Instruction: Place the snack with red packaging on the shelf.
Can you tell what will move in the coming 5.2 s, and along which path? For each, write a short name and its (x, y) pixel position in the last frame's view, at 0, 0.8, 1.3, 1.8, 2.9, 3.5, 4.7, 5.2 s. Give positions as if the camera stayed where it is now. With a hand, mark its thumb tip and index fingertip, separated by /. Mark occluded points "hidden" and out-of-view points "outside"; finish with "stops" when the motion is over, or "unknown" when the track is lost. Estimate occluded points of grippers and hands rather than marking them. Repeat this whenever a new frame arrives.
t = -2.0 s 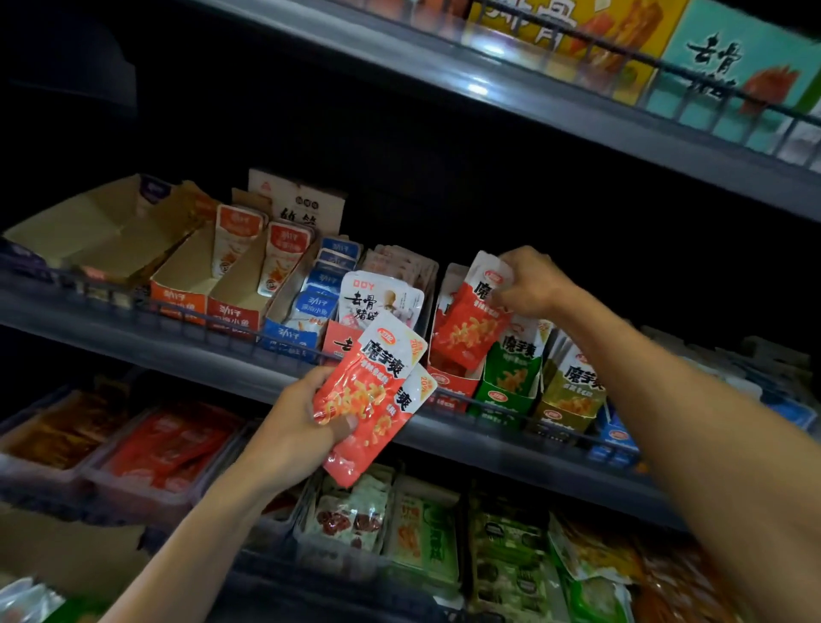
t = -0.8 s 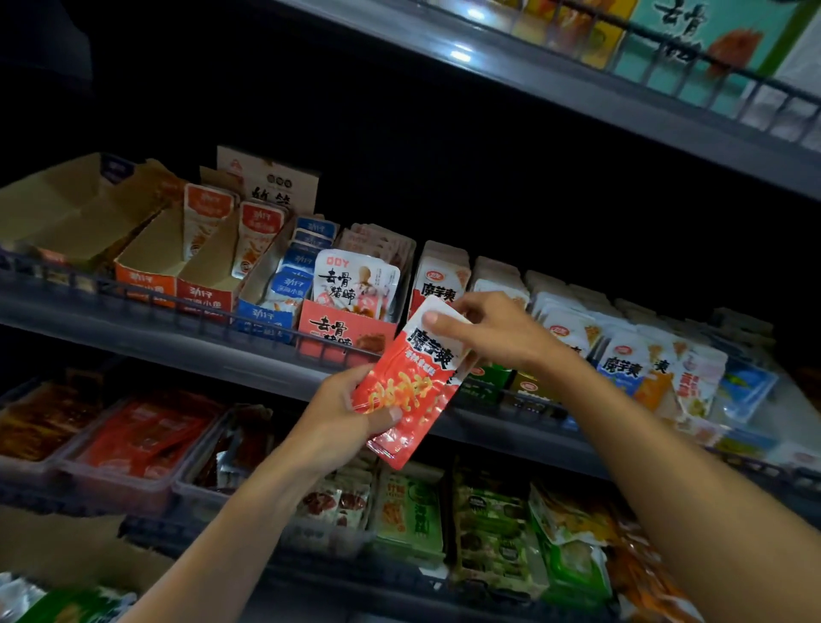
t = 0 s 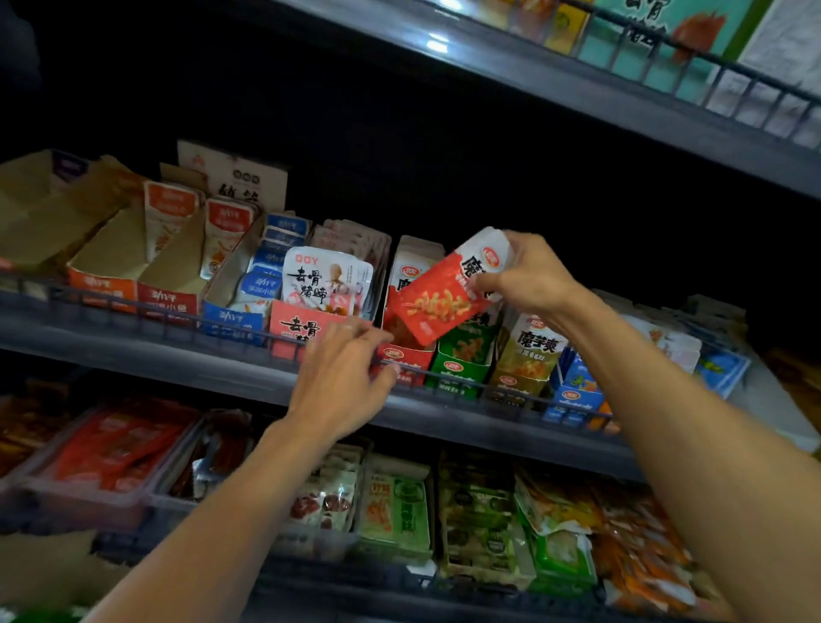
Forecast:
red konjac snack packets: (449, 290) (411, 306) (410, 304) (398, 313) stops
red konjac snack packets: hidden hidden hidden hidden outside outside outside (3, 585)
left hand: (400, 360)/(393, 326) (390, 370)/(401, 324) (379, 367)/(380, 328) (137, 538)/(140, 512) outside outside outside outside
right hand: (465, 283)/(476, 260) (412, 295)/(412, 254) (404, 283)/(414, 253) (175, 401)/(197, 361) outside outside outside (1, 584)/outside

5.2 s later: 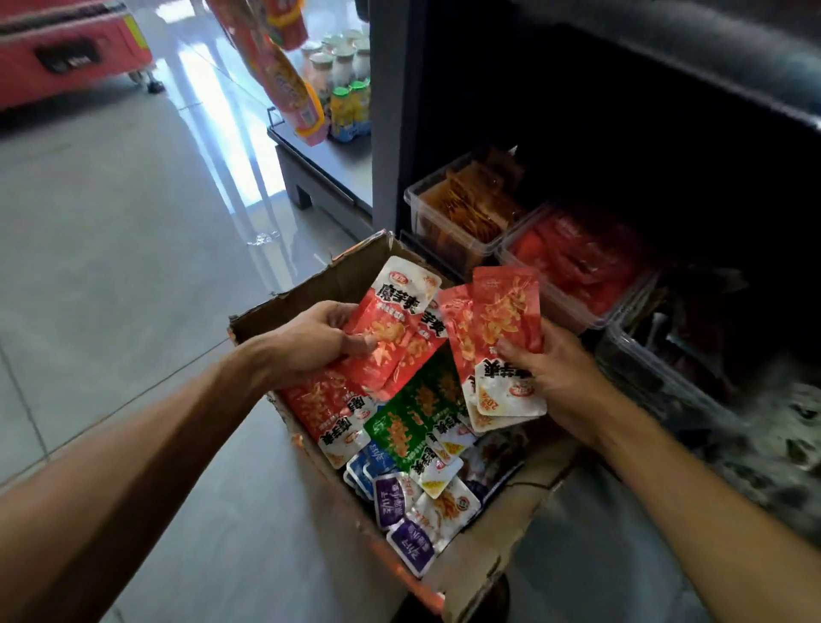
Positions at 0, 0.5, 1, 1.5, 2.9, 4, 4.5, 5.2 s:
red konjac snack packets: (496, 347) (816, 381) hidden hidden hidden hidden hidden hidden
red konjac snack packets: (395, 328) (615, 314) outside hidden hidden hidden hidden hidden
left hand: (381, 344)/(388, 337) (577, 335)/(660, 231) unknown
right hand: (495, 345)/(490, 326) (781, 376)/(778, 323) unknown

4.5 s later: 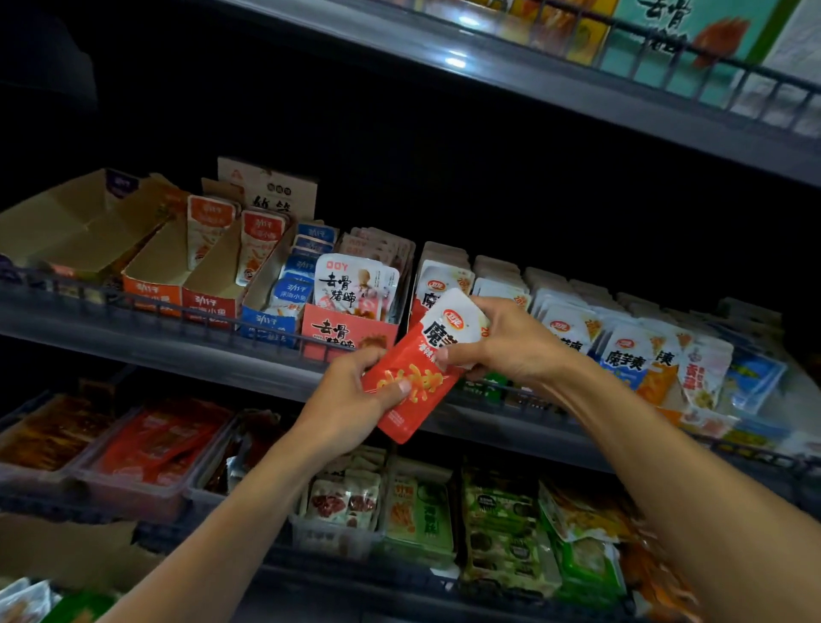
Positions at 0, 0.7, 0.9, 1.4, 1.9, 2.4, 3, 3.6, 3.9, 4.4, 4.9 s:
red konjac snack packets: (425, 365) (439, 308) (435, 310) (435, 310) (432, 299) stops
left hand: (416, 381)/(413, 369) (416, 361)/(424, 333) (408, 371)/(420, 337) (414, 360)/(420, 322) (293, 428)/(290, 410) outside outside outside outside unknown
right hand: (434, 359)/(441, 331) (446, 313)/(444, 276) (441, 308)/(444, 271) (440, 301)/(453, 256) (301, 327)/(312, 300) outside outside outside outside outside outside/(28, 619)

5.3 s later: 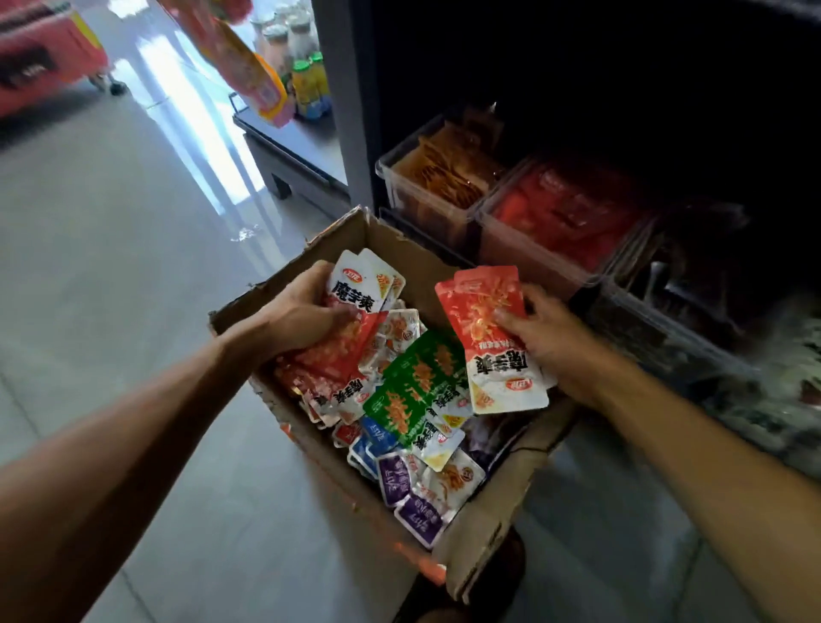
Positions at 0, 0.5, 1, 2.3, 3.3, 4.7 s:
red konjac snack packets: (493, 339) outside hidden hidden hidden hidden
red konjac snack packets: (349, 316) (729, 341) hidden hidden hidden hidden
left hand: (358, 307)/(353, 279) (767, 205)/(771, 289) unknown
right hand: (485, 308)/(488, 292) outside/(811, 257) unknown

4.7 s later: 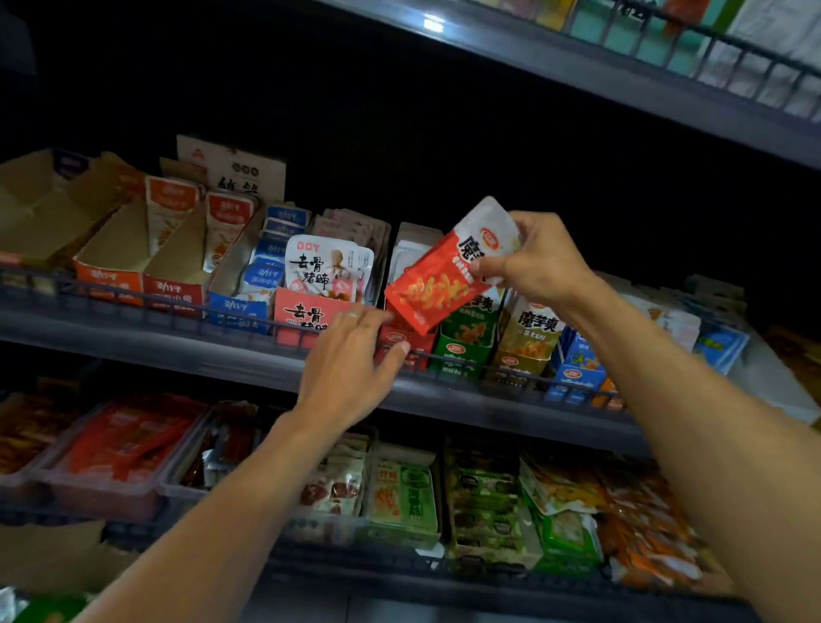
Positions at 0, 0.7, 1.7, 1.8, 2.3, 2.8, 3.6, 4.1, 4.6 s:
red konjac snack packets: (453, 267) (432, 269) (419, 289) (420, 288) (407, 294) stops
left hand: (403, 341)/(389, 313) (393, 361)/(388, 330) (397, 351)/(405, 312) (396, 348)/(403, 307) (223, 455)/(238, 408) outside outside outside outside
right hand: (467, 264)/(482, 246) (434, 269)/(443, 243) (421, 277)/(425, 242) (423, 274)/(434, 234) (241, 356)/(254, 313) outside outside outside outside

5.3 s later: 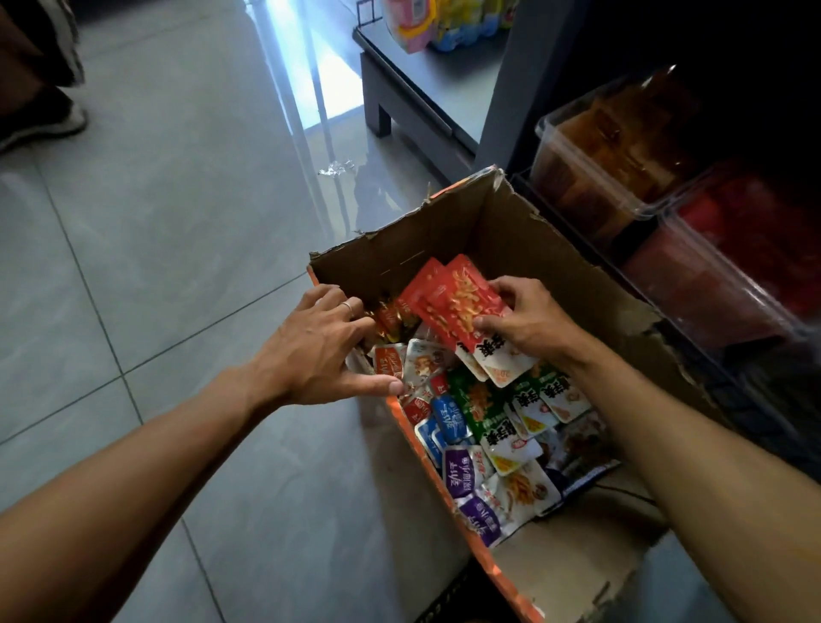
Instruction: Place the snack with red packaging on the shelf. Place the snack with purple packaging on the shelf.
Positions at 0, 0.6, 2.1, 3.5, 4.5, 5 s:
red konjac snack packets: (467, 319) (752, 382) hidden hidden hidden hidden
left hand: (405, 387)/(359, 351) (665, 310)/(662, 250) unknown
right hand: (469, 321)/(473, 294) (686, 364)/(682, 308) unknown

